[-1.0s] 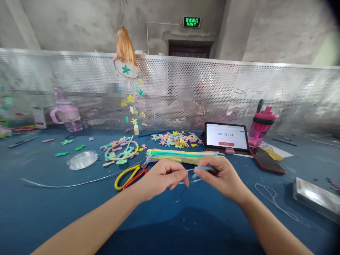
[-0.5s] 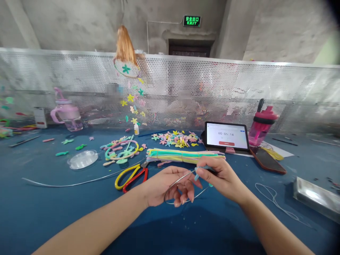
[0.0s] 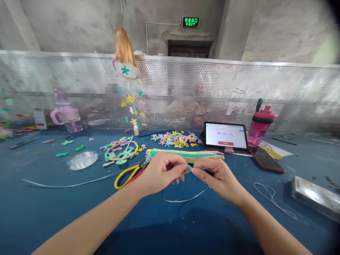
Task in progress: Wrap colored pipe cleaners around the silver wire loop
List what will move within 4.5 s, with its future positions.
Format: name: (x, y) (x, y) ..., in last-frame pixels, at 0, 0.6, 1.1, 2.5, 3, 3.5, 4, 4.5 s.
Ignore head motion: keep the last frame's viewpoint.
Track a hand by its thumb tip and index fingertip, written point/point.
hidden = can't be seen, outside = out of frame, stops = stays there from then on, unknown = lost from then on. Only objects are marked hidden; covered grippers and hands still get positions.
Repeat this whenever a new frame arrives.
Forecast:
silver wire loop with teal and blue wrapping: (187, 184) (197, 183) (194, 181) (193, 183) (191, 182) (189, 182) (191, 185) (194, 184)
left hand: (188, 168)/(187, 176) (190, 183)/(193, 176) (190, 173)/(190, 169) (189, 171)/(185, 170) (197, 166)/(196, 179) (194, 167)/(193, 175) (198, 168)/(192, 177) (189, 173)/(191, 175)
right hand: (193, 171)/(197, 180) (192, 165)/(194, 176) (192, 160)/(191, 166) (195, 164)/(205, 178) (196, 165)/(202, 180) (194, 167)/(201, 181) (194, 172)/(197, 185) (195, 170)/(206, 182)

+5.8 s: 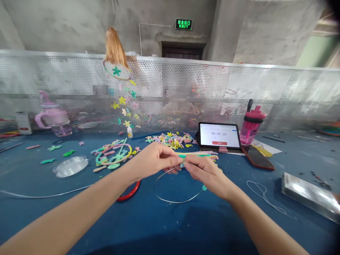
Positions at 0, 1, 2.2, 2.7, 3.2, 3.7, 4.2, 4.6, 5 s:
silver wire loop with teal and blue wrapping: (181, 183) (187, 185) (169, 187) (165, 183) (165, 176) (164, 179) (165, 181) stops
left hand: (182, 161)/(182, 165) (174, 173)/(176, 177) (159, 162)/(157, 165) (149, 164)/(147, 169) (148, 162)/(145, 168) (147, 166)/(142, 172) (150, 165)/(147, 172) (148, 159)/(152, 171) (152, 165)/(152, 175)
right hand: (184, 163)/(187, 175) (187, 164)/(195, 178) (182, 158)/(173, 166) (183, 158)/(174, 166) (182, 158)/(178, 164) (179, 159)/(175, 165) (178, 158)/(174, 167) (179, 158)/(178, 167) (184, 153)/(181, 170)

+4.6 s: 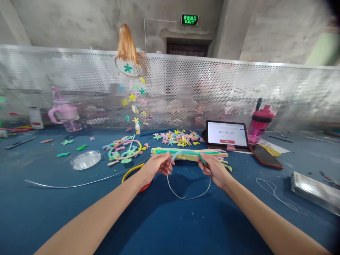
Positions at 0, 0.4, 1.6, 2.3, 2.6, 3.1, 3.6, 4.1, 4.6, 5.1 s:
silver wire loop with teal and blue wrapping: (189, 175) (190, 173) (188, 197) (192, 199) (194, 201) (193, 201) (192, 201) (194, 191) stops
yellow pipe cleaner: hidden hidden hidden hidden hidden hidden hidden (192, 155) (176, 147) (148, 83)
left hand: (171, 153)/(174, 165) (176, 159)/(176, 168) (177, 157)/(180, 171) (174, 157)/(175, 161) (177, 160)/(178, 160) (176, 156)/(176, 156) (170, 155)/(171, 156) (170, 153)/(171, 154) (150, 132)/(148, 131) (92, 110)/(92, 113)
right hand: (201, 153)/(199, 161) (206, 148)/(203, 164) (192, 164)/(192, 175) (196, 160)/(190, 173) (197, 160)/(192, 174) (197, 160)/(191, 175) (195, 162)/(189, 176) (196, 163)/(197, 170) stops

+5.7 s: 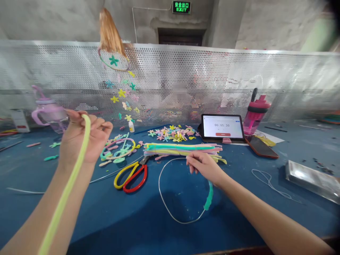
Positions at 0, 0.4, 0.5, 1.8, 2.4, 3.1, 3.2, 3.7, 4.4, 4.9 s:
silver wire loop with teal and blue wrapping: (185, 190) (183, 183) (185, 184) (193, 190) (188, 188) (186, 186) (186, 186) (190, 176) (188, 180) (192, 179)
yellow pipe cleaner: (71, 183) (137, 204) (141, 204) (175, 215) (188, 210) (198, 206) (196, 206) (196, 208) (197, 211) (199, 207)
left hand: (76, 106)/(82, 115) (161, 140)/(163, 148) (165, 142)/(170, 147) (190, 167)/(186, 166) (191, 168)/(188, 169) (192, 177)/(192, 174) (191, 180)/(196, 181) (192, 184)/(199, 180) (194, 186)/(202, 183) (197, 179)/(193, 168)
right hand: (188, 158)/(189, 166) (192, 150)/(188, 161) (193, 151)/(188, 161) (198, 157)/(194, 165) (196, 164)/(193, 171) (198, 159)/(206, 178) (198, 160)/(206, 179) (200, 161)/(209, 180) (200, 167)/(208, 184) (202, 170)/(213, 185)

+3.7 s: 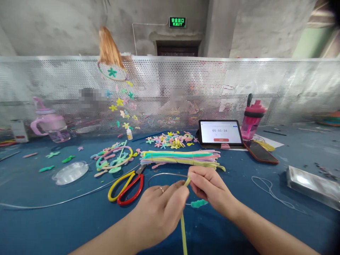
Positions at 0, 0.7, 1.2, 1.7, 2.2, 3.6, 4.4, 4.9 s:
silver wire loop with teal and blue wrapping: (179, 190) (176, 194) (180, 193) (177, 193) (173, 183) (172, 183) stops
yellow pipe cleaner: (183, 225) (183, 230) (183, 225) (177, 225) (171, 219) (173, 221) (181, 222) (177, 219)
left hand: (181, 198)/(188, 193) (182, 200)/(190, 197) (184, 193)/(178, 182) (182, 194)/(181, 205) (173, 183)/(176, 188) (175, 189)/(176, 196) (177, 188)/(178, 192) (175, 184)/(177, 189)
right hand: (188, 173)/(198, 194) (187, 180)/(196, 198) (189, 184)/(201, 199) (186, 191)/(195, 201) (180, 185)/(182, 192) (181, 186)/(184, 193) (180, 184)/(188, 195) (184, 181)/(181, 183)

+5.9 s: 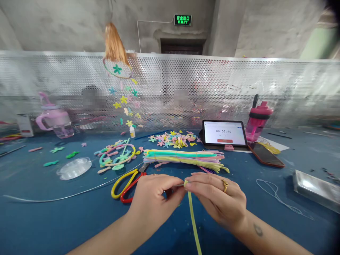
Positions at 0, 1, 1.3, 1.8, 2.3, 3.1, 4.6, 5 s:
silver wire loop with teal and blue wrapping: (180, 184) (178, 183) (178, 182) (181, 180) (185, 185) (182, 183) (185, 187) (186, 188)
yellow pipe cleaner: (193, 223) (192, 228) (185, 228) (181, 229) (177, 230) (176, 221) (179, 227) (176, 228)
left hand: (183, 185)/(186, 192) (178, 185)/(184, 190) (178, 183)/(183, 188) (179, 182)/(182, 184) (183, 183)/(185, 182) (181, 177)/(186, 174) (186, 178)/(185, 182) (185, 177)/(185, 182)
right hand: (195, 188)/(187, 188) (188, 186)/(184, 184) (188, 185)/(185, 184) (186, 178)/(185, 182) (186, 182)/(189, 189) (193, 177)/(190, 176) (195, 180)/(191, 186) (196, 181)/(190, 187)

